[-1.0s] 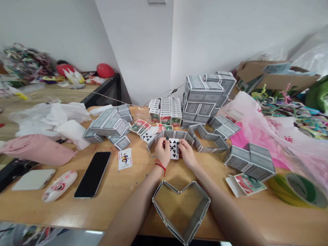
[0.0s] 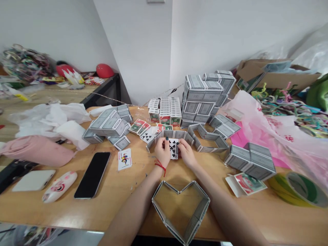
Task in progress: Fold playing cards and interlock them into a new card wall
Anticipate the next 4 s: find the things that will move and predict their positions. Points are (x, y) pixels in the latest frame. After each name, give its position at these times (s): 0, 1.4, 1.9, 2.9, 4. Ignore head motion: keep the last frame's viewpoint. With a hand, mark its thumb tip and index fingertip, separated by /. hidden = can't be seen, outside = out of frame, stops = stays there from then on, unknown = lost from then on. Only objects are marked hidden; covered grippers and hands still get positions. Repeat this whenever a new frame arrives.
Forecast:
left hand: (167, 140)/(168, 143) (176, 148)/(172, 132) (168, 140)/(170, 141) (169, 144)/(170, 143) (169, 144)/(172, 142)
right hand: (178, 145)/(177, 147) (181, 143)/(181, 135) (177, 144)/(175, 140) (178, 143)/(176, 144) (180, 144)/(177, 143)

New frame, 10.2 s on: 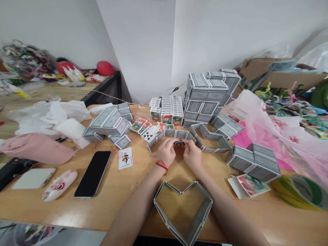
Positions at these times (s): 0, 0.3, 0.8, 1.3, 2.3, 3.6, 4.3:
left hand: (171, 145)/(178, 141) (175, 145)/(179, 142) (176, 143)/(175, 145) (171, 142)/(175, 140) (172, 142)/(173, 141) (170, 140)/(169, 140) (171, 140)/(172, 139)
right hand: (187, 146)/(182, 142) (184, 143)/(184, 142) (183, 146)/(180, 143) (183, 145)/(181, 142) (183, 145)/(181, 145) (185, 142)/(183, 137) (178, 145)/(179, 141)

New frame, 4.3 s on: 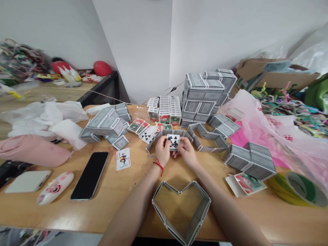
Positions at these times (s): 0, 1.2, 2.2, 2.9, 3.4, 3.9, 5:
left hand: (169, 140)/(170, 139) (169, 142)/(172, 140) (171, 139)/(173, 143) (170, 139)/(170, 143) (172, 142)/(176, 141) (171, 142)/(176, 141) (176, 141)/(174, 142)

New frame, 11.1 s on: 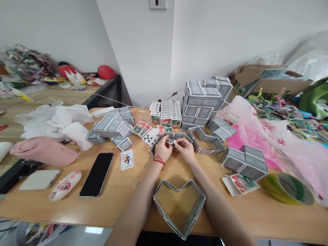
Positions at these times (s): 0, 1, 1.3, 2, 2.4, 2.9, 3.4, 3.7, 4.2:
black clubs playing card: (171, 142) (175, 141) (177, 142) (180, 142) (182, 145) (184, 141) (184, 141) (180, 144) (179, 145)
folded gray-backed playing card: (171, 144) (175, 154) (172, 163) (172, 150) (170, 146) (171, 144) (174, 145) stops
left hand: (170, 144)/(170, 136) (170, 142)/(175, 139) (170, 143)/(172, 140) (167, 138)/(168, 147) (162, 137)/(165, 141) (162, 138)/(164, 137) (171, 142)/(172, 139) (171, 138)/(172, 140) (170, 138)/(171, 142)
right hand: (175, 145)/(176, 142) (176, 143)/(176, 142) (177, 142)/(177, 139) (182, 139)/(179, 138) (185, 140)/(176, 138) (188, 137)/(181, 137) (188, 136)/(180, 136) (182, 139)/(175, 139) (180, 139)/(177, 144)

